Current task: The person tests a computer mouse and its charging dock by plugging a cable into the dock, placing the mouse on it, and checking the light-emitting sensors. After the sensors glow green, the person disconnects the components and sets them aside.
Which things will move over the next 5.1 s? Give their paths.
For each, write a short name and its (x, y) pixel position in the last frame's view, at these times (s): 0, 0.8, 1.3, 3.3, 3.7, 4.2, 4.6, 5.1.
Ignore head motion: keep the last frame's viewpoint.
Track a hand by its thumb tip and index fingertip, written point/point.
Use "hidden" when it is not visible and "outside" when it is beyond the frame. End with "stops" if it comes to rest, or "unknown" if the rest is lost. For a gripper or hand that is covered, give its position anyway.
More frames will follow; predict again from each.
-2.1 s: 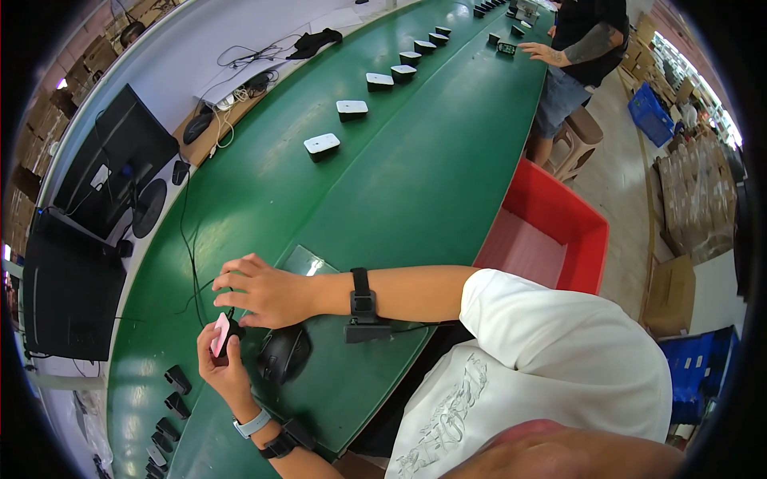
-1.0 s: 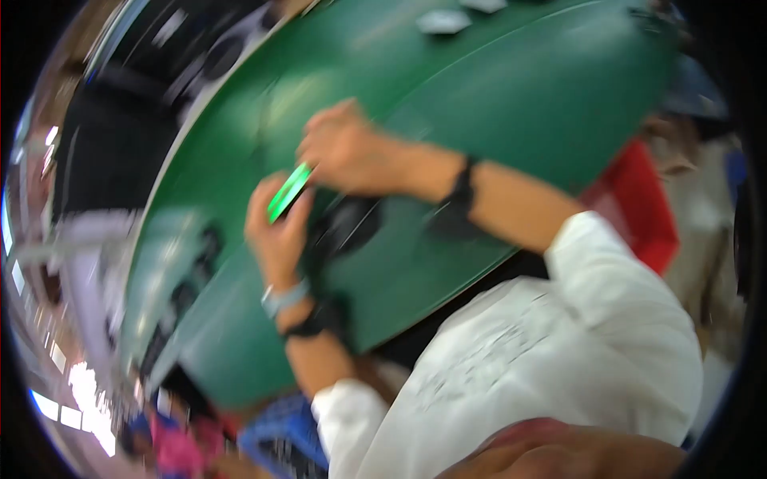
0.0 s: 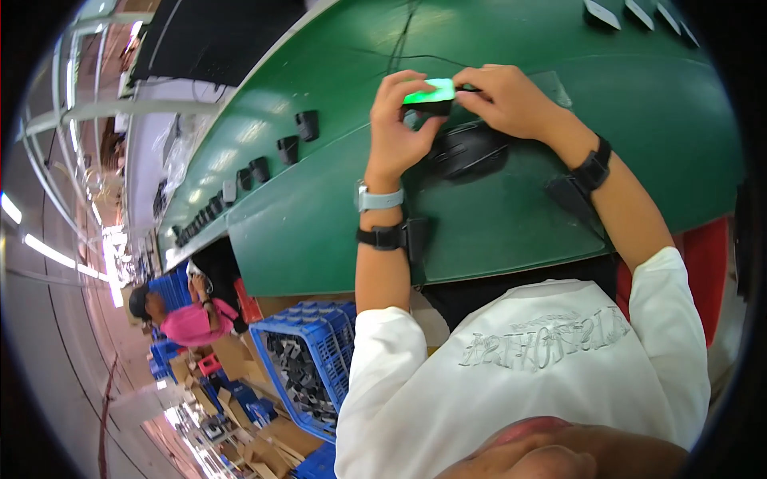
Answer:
black computer mouse: (467, 151) (467, 151) (467, 151) (467, 151) (467, 151) (475, 141) (487, 57) (465, 70)
black charging cable: (465, 87) (471, 74) (466, 96) (465, 87) (462, 86) (401, 43) (425, 60) (424, 79)
black charging dock with white base: (429, 97) (354, 86) (324, 117) stops
black charging dock with white base: (600, 16) (600, 16) (600, 16) (430, 94) (431, 96) (400, 77) (449, 80) (440, 94)
left hand: (444, 117)/(433, 88) (372, 91)/(349, 80) (356, 52)/(325, 45) (458, 110)/(422, 75) (450, 101)/(433, 71) (379, 80)/(392, 58) (468, 102)/(431, 58) (467, 109)/(445, 72)
right hand: (465, 97)/(461, 87) (467, 84)/(465, 80) (454, 112)/(456, 105) (466, 89)/(470, 92) (469, 86)/(468, 92) (503, 153)/(460, 119) (501, 72)/(482, 23) (476, 94)/(468, 41)

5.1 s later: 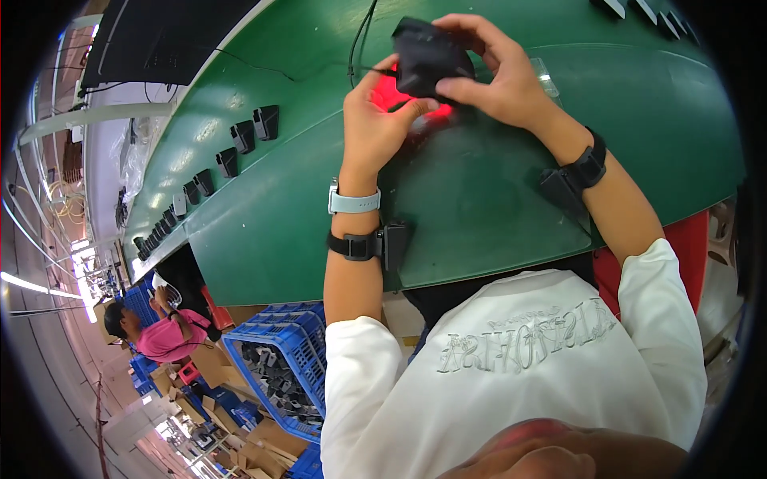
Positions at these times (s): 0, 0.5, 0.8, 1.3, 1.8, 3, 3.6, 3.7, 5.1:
black computer mouse: (431, 60) (430, 78) (436, 73) (430, 134) (425, 145) (455, 146) stops
black charging cable: (383, 71) (360, 80) (365, 71) (331, 53) (335, 51) (415, 67) (413, 74) (413, 75) (431, 65)
black charging dock with white base: (401, 87) (395, 107) (407, 101) (355, 76) (337, 82) (388, 96) (383, 101) (385, 101) (329, 84)
left hand: (433, 103)/(407, 61) (424, 110)/(411, 84) (444, 100)/(423, 74) (351, 82)/(320, 52) (339, 79)/(326, 74) (384, 102)/(371, 84) (383, 104)/(371, 87) (383, 104)/(373, 86) (340, 90)/(318, 76)
right hand: (445, 86)/(436, 26) (440, 109)/(435, 44) (439, 108)/(441, 40) (449, 157)/(418, 122) (441, 171)/(408, 130) (421, 88)/(419, 66) (416, 90)/(417, 75) (415, 91)/(417, 77) (419, 80)/(427, 72)

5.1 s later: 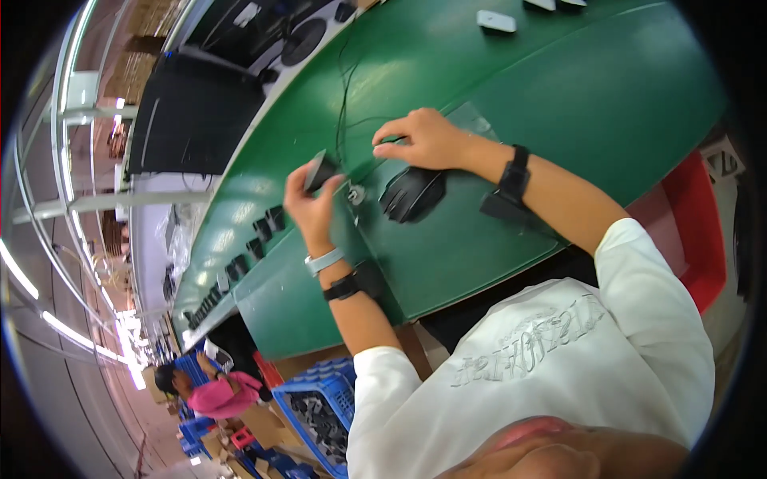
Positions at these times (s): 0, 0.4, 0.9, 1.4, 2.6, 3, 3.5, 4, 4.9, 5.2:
black computer mouse: (413, 194) (413, 194) (413, 194) (413, 194) (398, 200) (380, 124) (365, 138) (379, 125) (383, 140) (415, 199)
black charging cable: (386, 140) (394, 161) (376, 172) (381, 144) (298, 158) (333, 151) (333, 158) (346, 147) (334, 147) (356, 130)
black charging dock with white base: (320, 172) (308, 182) (295, 194) (284, 203) stops
black charging dock with white base: (496, 23) (496, 23) outside (346, 162) (318, 172) (364, 153) (363, 162) (358, 158) (338, 161) (338, 166)
left hand: (332, 174)/(313, 166) (332, 93)/(315, 84) (432, 25)/(431, 5) (364, 173)/(340, 149) (308, 177)/(318, 159) (358, 163)/(346, 142) (357, 172)/(344, 154) (381, 165)/(355, 147) (370, 161)/(354, 138) (373, 157)/(349, 150)
right hand: (379, 155)/(386, 146) (387, 177)/(395, 173) (380, 181)/(381, 177) (381, 145)/(383, 146) (417, 215)/(380, 191) (378, 137)/(368, 100) (367, 154)/(360, 114) (385, 134)/(372, 103) (400, 163)/(376, 116) (437, 199)/(397, 184)

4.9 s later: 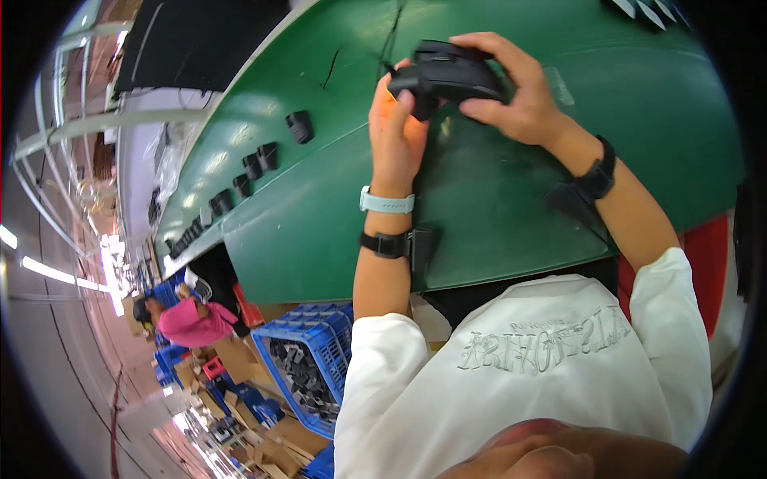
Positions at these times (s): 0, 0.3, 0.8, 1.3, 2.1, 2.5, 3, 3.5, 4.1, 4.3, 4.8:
black computer mouse: (459, 74) (472, 154) stops
black charging cable: (388, 67) (420, 54) (430, 68) (441, 83) (459, 88) (463, 75) (451, 100) (451, 94) (450, 86) (449, 91) (455, 86)
black charging dock with white base: (407, 84) (415, 84) (411, 99) (406, 110) (413, 93) (311, 96) hidden hidden (311, 123) stops
black charging dock with white base: (621, 7) (621, 7) (621, 7) (621, 7) (621, 7) (621, 7) (621, 7) (607, 2) (417, 92) (417, 98) (428, 100)
left hand: (433, 94)/(413, 63) (434, 91)/(405, 76) (431, 104)/(409, 86) (427, 111)/(410, 96) (421, 112)/(415, 87) (330, 101)/(320, 98) (384, 10)/outside (591, 9)/outside (416, 115)/(396, 77) (425, 119)/(407, 81) (443, 116)/(430, 72)
right hand: (473, 108)/(458, 44) (498, 162)/(455, 131) (456, 107)/(456, 85) (449, 98)/(445, 84) (451, 100)/(447, 87) (444, 95)/(443, 84) (443, 119)/(447, 113) (434, 125)/(429, 122) (451, 87)/(455, 93) (453, 94)/(460, 99) (459, 85)/(459, 80)

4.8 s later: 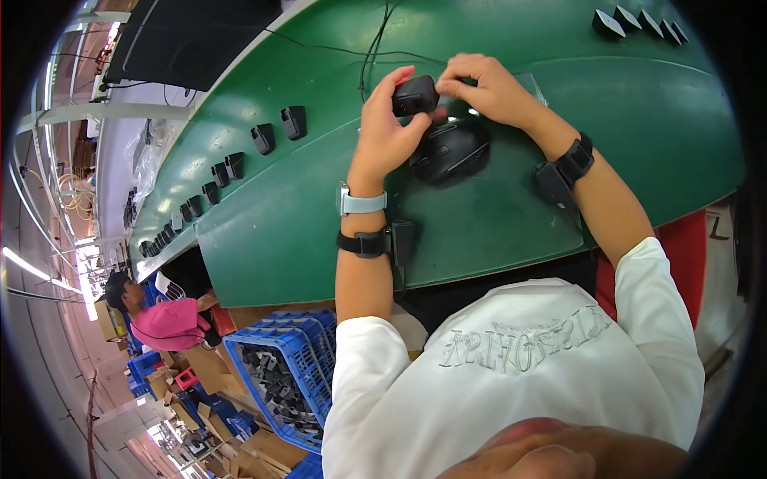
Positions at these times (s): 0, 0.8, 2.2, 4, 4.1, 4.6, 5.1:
black computer mouse: (451, 152) (464, 55) (448, 70) (456, 147) stops
black charging cable: (440, 86) (360, 54) (411, 83) (428, 57) (432, 59) (454, 75) (459, 77)
black charging dock with white base: (415, 96) (390, 71) (428, 94) (413, 85) (414, 87) (423, 88) (424, 92)
left hand: (427, 113)/(417, 72) (377, 76)/(390, 60) (463, 113)/(434, 73) (423, 94)/(404, 75) (426, 97)/(410, 77) (433, 103)/(419, 75) (424, 108)/(418, 82)
right hand: (443, 85)/(444, 81) (476, 68)/(451, 40) (455, 96)/(451, 39) (455, 86)/(448, 58) (457, 79)/(452, 53) (457, 84)/(447, 67) (456, 87)/(450, 84)

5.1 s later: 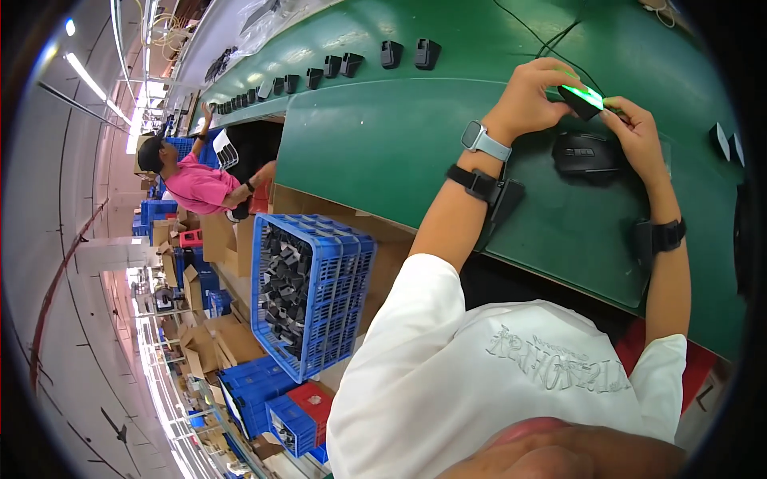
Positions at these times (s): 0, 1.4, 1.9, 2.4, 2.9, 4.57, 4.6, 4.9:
black computer mouse: (590, 156) (590, 156) (590, 156) (590, 156) (590, 156) (614, 86) (612, 85) (605, 99)
black charging cable: (612, 109) hidden (595, 98) (596, 100) (595, 107) (571, 71) (569, 73) (551, 75)
black charging dock with white base: (581, 101) (449, 52) stops
black charging dock with white base: (719, 141) (719, 141) (671, 45) (570, 91) (570, 96) (589, 92) (587, 94) (569, 104)
left hand: (577, 113)/(586, 91) (706, 129)/(713, 112) (671, 77)/(671, 35) (571, 115)/(569, 76) (577, 120)/(577, 81) (586, 113)/(576, 88) (584, 113)/(575, 87) (585, 131)/(585, 89)
right hand: (606, 115)/(602, 109) (593, 124)/(592, 111) (601, 108)/(599, 108) (603, 106)/(603, 108) (599, 111)/(599, 110) (616, 108)/(630, 65) (613, 110)/(628, 66) (596, 129)/(622, 79)

